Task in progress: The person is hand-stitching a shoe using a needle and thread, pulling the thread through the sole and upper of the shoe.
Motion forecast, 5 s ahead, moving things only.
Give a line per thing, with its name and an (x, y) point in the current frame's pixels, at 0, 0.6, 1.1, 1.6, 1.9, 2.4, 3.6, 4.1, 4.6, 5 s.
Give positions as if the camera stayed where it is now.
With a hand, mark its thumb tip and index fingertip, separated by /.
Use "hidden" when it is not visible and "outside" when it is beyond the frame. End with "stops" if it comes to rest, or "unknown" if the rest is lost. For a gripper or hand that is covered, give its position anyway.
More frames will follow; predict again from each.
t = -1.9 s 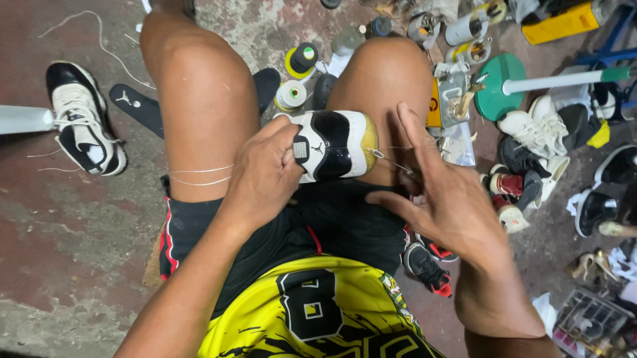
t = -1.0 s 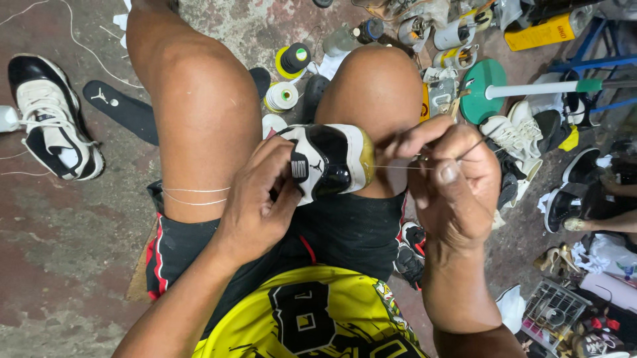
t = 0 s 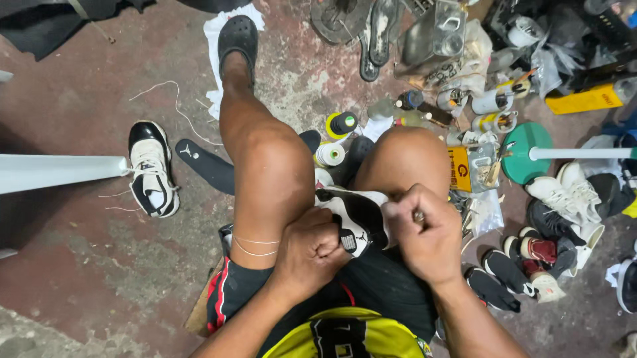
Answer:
black and white sneaker: (356, 217) (366, 246) (381, 250) (366, 268) (356, 287) (373, 273) (353, 226) (338, 218) (332, 222) (341, 228)
wooden-handled stitching awl: (419, 217) (452, 267) outside outside (444, 356) (413, 351) (404, 280) (402, 277) (417, 275) (428, 273)
white stitching thread: (256, 246) (408, 251) (421, 278) (399, 262) (416, 275) (450, 300) (389, 270) (413, 266) (352, 271) (301, 276)
left hand: (348, 244)/(318, 249) (347, 267)/(364, 235) (385, 256)/(383, 228) (367, 261)/(348, 249) (343, 259)/(342, 253) (379, 271)/(372, 243) (365, 264)/(340, 240) (373, 278)/(337, 268) (381, 278)/(355, 268) (241, 277)/(245, 282)
right hand: (391, 205)/(405, 223) (460, 233)/(447, 242) (549, 345)/(520, 331) (473, 336)/(451, 355) outside (417, 324)/(401, 338) (406, 290)/(401, 268) (415, 293)/(405, 275) (386, 261)/(397, 263) (423, 277)/(428, 273)

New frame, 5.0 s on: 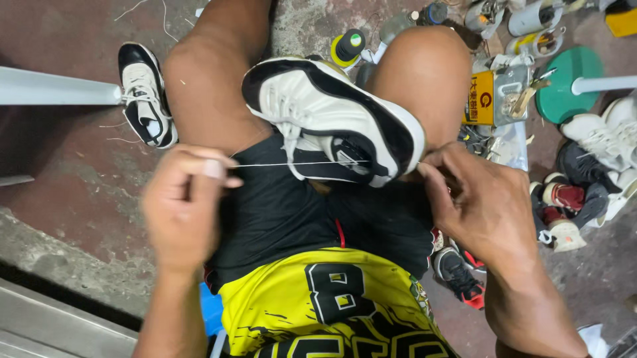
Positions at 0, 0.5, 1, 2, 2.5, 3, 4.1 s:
black and white sneaker: (333, 119) (332, 124) (338, 118) (335, 129) (334, 130) (344, 117) (355, 124)
wooden-handled stitching awl: (430, 169) (426, 170) (432, 173) (400, 172) (398, 176) (410, 167) hidden
white stitching thread: (284, 164) (262, 147) (329, 166) hidden hidden hidden hidden
left hand: (217, 159)/(221, 163) (356, 170)/(355, 157) (296, 150)/(306, 165) (326, 171)/(326, 178) (336, 166)/(345, 169) (338, 158)/(337, 161) (346, 159)/(345, 163)
right hand: (424, 173)/(430, 169) (417, 169)/(425, 164) (418, 172)/(420, 163) (405, 187)/(404, 173) (399, 184)/(404, 173) (413, 175)/(425, 168) (426, 183)/(438, 174)

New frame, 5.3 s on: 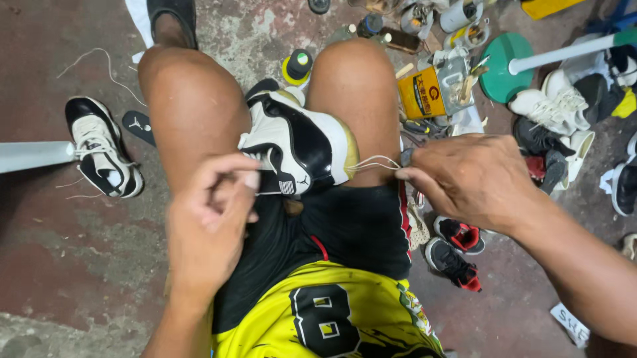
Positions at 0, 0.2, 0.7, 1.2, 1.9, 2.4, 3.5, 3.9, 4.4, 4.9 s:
black and white sneaker: (299, 144) (299, 144) (305, 119) (306, 125) (300, 129) (312, 125) (297, 147) (303, 145) (315, 148) (318, 142)
wooden-handled stitching awl: (403, 168) (387, 181) (416, 182) (447, 183) hidden hidden (377, 166) (377, 161) (398, 161) (399, 162)
white stitching thread: (373, 162) (369, 165) (357, 160) (377, 183) (374, 142) (374, 149) (360, 160) (210, 195) (187, 191) (372, 147)
left hand: (259, 178)/(261, 169) (320, 201)/(308, 179) (344, 163)/(339, 162) (367, 189)/(385, 130) (377, 205)/(362, 105) (382, 188)/(349, 92) (276, 169)/(258, 184) (148, 198)/(136, 226) (306, 179)/(302, 167) (298, 161)/(297, 159)
right hand: (403, 169)/(435, 172) (389, 183)/(417, 180) (352, 227)/(365, 180) (400, 196)/(408, 191) (472, 86)/(473, 81) (404, 179)/(395, 147) (330, 188)/(337, 138) (339, 180)/(343, 135) (359, 184)/(369, 136) (381, 194)/(403, 105)

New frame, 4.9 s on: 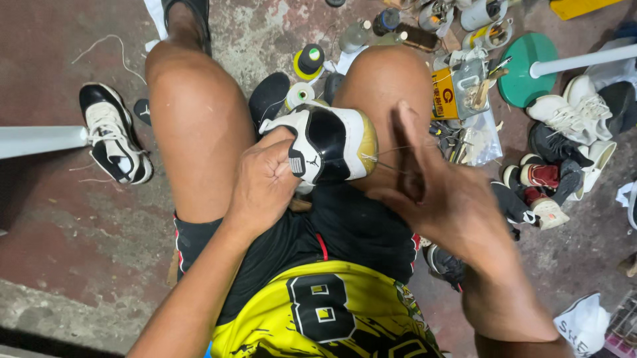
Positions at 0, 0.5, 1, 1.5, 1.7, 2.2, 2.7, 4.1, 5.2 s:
black and white sneaker: (323, 145) (319, 144) (316, 146) (316, 159) (313, 159) (305, 147) (303, 133) (295, 126) (311, 133)
wooden-handled stitching awl: (403, 172) (408, 165) (428, 133) (415, 138) (412, 141) (406, 147) (398, 191) (354, 163) (437, 178)
white stitching thread: (376, 155) (370, 167) (362, 160) (366, 153) (368, 150) (372, 143) (384, 139) (381, 134) (430, 141)
left hand: (301, 164)/(301, 162) (299, 170)/(287, 170) (299, 175)/(293, 174) (302, 192)/(276, 193) (301, 192)/(283, 192) (295, 163)/(311, 159) (304, 165)/(310, 164) (325, 178)/(297, 185) (335, 192)/(345, 171)
right hand: (382, 202)/(412, 115) (379, 176)/(390, 164) (408, 143)/(402, 158) (378, 140)/(390, 162) (405, 117)/(407, 147) (431, 120)/(400, 131) (391, 194)/(383, 175) (371, 175)/(361, 164) (416, 176)/(417, 176)

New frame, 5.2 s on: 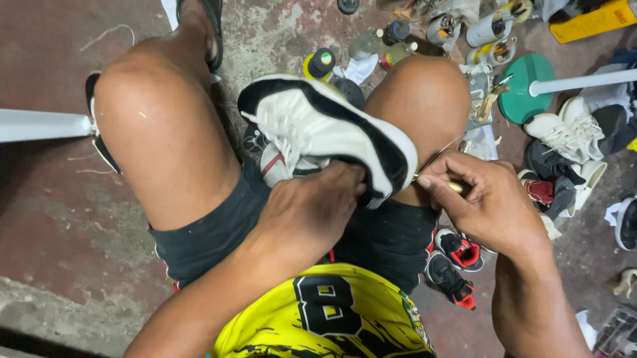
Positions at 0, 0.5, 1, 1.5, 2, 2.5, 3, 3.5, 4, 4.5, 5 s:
black and white sneaker: (326, 134) (327, 138) (320, 148) (321, 147) (320, 146) (322, 144) (328, 147) (328, 153) (337, 155) (336, 151) (326, 152)
wooden-handled stitching awl: (446, 184) (429, 178) (388, 172) (374, 177) (367, 177) (367, 184) (380, 181) (392, 182) (399, 186) (399, 179) (387, 209)
white stitching thread: (446, 147) (328, 188) (419, 141) (412, 149) (411, 149) (411, 150) (417, 150) (403, 161) (412, 163) (416, 158) (406, 157)
left hand: (349, 194)/(358, 174) (290, 178)/(304, 194) (304, 170)/(302, 191) (323, 184)/(325, 193) (330, 185)/(340, 179) (331, 187)/(345, 178) (317, 190)/(337, 187) (323, 178)/(329, 187) (331, 183)/(341, 186) (326, 178)/(331, 184) (309, 189)/(318, 196)
right hand: (425, 181)/(426, 182) (412, 176)/(415, 172) (393, 179)/(401, 169) (384, 190)/(394, 184) (382, 192)/(384, 183) (381, 190)/(383, 185) (380, 192)/(392, 182) (380, 188)/(415, 174) (388, 191)/(418, 178) (388, 187)/(426, 185) (388, 218)/(388, 213)

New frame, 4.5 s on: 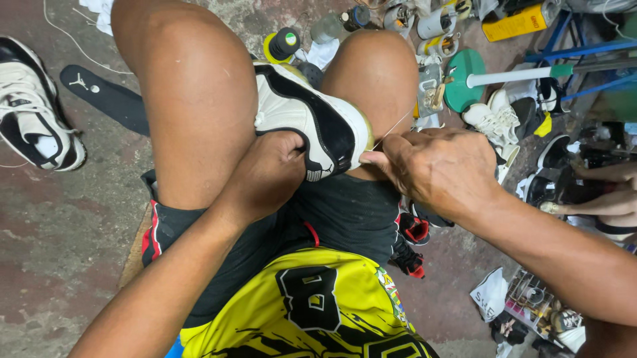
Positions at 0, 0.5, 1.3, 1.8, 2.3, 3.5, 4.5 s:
black and white sneaker: (312, 121) (300, 123) (276, 123) (273, 124) (262, 122) (274, 132) (269, 127)
wooden-handled stitching awl: (378, 149) (370, 179) (385, 163) (397, 165) (395, 159) (399, 169) (339, 171)
white stitching thread: (394, 127) (384, 126) (354, 158) (341, 167) (334, 159) (358, 150) (358, 151)
left hand: (302, 150)/(306, 158) (283, 163)/(292, 171) (274, 163)/(276, 169) (270, 159)/(268, 174) (257, 161)/(256, 170) (228, 161)/(245, 168) (275, 172)/(270, 179)
right hand: (367, 157)/(404, 154) (371, 188)/(370, 183) (345, 183)/(352, 137) (371, 165)/(377, 177) (374, 151)/(377, 165) (418, 138)/(408, 135) (353, 183)/(342, 159)

